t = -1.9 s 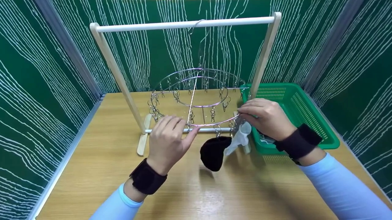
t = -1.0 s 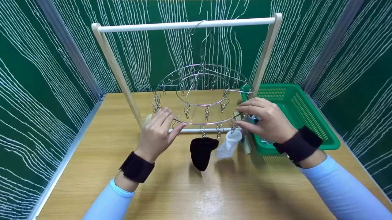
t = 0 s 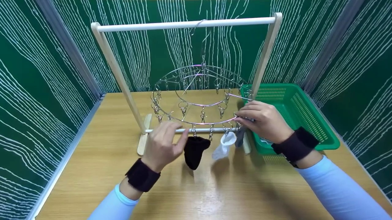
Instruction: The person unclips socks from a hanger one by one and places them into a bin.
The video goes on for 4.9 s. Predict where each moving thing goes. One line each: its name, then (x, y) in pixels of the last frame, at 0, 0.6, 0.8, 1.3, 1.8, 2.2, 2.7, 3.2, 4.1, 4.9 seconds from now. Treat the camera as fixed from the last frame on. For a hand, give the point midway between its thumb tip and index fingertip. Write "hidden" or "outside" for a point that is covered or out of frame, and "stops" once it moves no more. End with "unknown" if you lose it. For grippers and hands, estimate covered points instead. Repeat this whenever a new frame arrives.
black sock: (195, 151) (195, 151) (195, 151) (195, 151) (195, 151) (195, 151) (195, 151) (199, 151) (203, 150) (204, 161)
left hand: (193, 127) (205, 134) (205, 133) (206, 134) (206, 134) (206, 134) (205, 134) (206, 133) (207, 133) (202, 132)
right hand: (243, 117) (242, 118) (243, 118) (246, 119) (251, 131) (235, 159) (221, 157) (210, 153) (212, 151) (217, 165)

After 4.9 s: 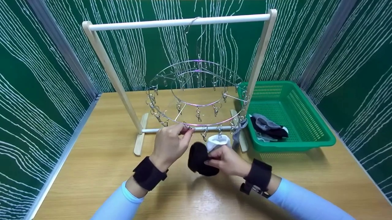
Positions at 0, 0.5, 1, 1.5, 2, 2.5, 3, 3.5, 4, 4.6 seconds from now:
black sock: (201, 159) (224, 170) (251, 142) (267, 114) (268, 107) (267, 116) (264, 118) (268, 120) stops
left hand: (199, 131) (196, 130) (194, 129) (193, 128) (193, 128) (192, 129) (191, 129) (190, 128) (187, 127) (180, 128)
right hand: (214, 164) (230, 157) (256, 132) (277, 104) (284, 100) (280, 111) (272, 118) (265, 99) (251, 109) (237, 119)

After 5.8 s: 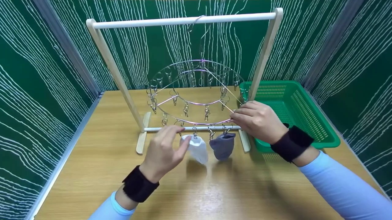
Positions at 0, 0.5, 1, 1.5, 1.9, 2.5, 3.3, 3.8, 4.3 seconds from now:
left hand: (195, 132) (205, 132) (207, 133) (207, 132) (207, 133) (207, 132) (209, 132) (206, 133) (203, 133)
right hand: (238, 118) (239, 118) (239, 118) (246, 123) (234, 155) (219, 154) (211, 150) stops

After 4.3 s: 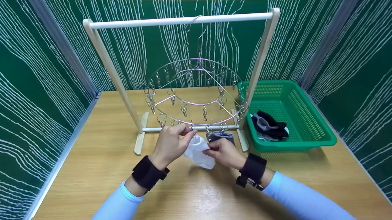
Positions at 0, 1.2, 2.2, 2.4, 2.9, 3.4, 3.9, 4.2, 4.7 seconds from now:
white sock: (200, 152) (231, 157) (275, 117) (281, 111) (289, 109) (275, 116) (274, 118) (278, 120) (278, 120)
left hand: (201, 133) (199, 129) (198, 129) (198, 129) (198, 129) (197, 130) (195, 129) (193, 130) (186, 128)
right hand: (211, 151) (234, 146) (279, 104) (287, 98) (296, 97) (277, 112) (271, 112) (269, 101) (256, 105)

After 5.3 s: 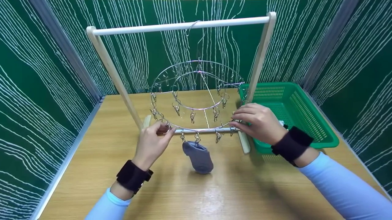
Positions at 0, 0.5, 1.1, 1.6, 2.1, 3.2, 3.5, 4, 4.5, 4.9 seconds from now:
left hand: (180, 128) (173, 125) (182, 133) (197, 137) (203, 137) stops
right hand: (238, 121) (235, 123) (233, 123) (234, 123) (236, 123) (237, 134) (228, 145) (214, 151) (210, 153) (211, 153)

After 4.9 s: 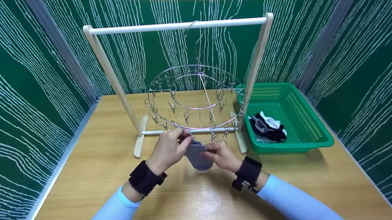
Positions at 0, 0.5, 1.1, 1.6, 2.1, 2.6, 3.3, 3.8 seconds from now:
gray sock: (199, 156) (200, 157) (210, 167) (227, 156) (252, 136) (274, 116) (291, 107) (279, 113)
right hand: (208, 153) (210, 155) (222, 155) (238, 147) (263, 126) (288, 105) (302, 95) (289, 101)

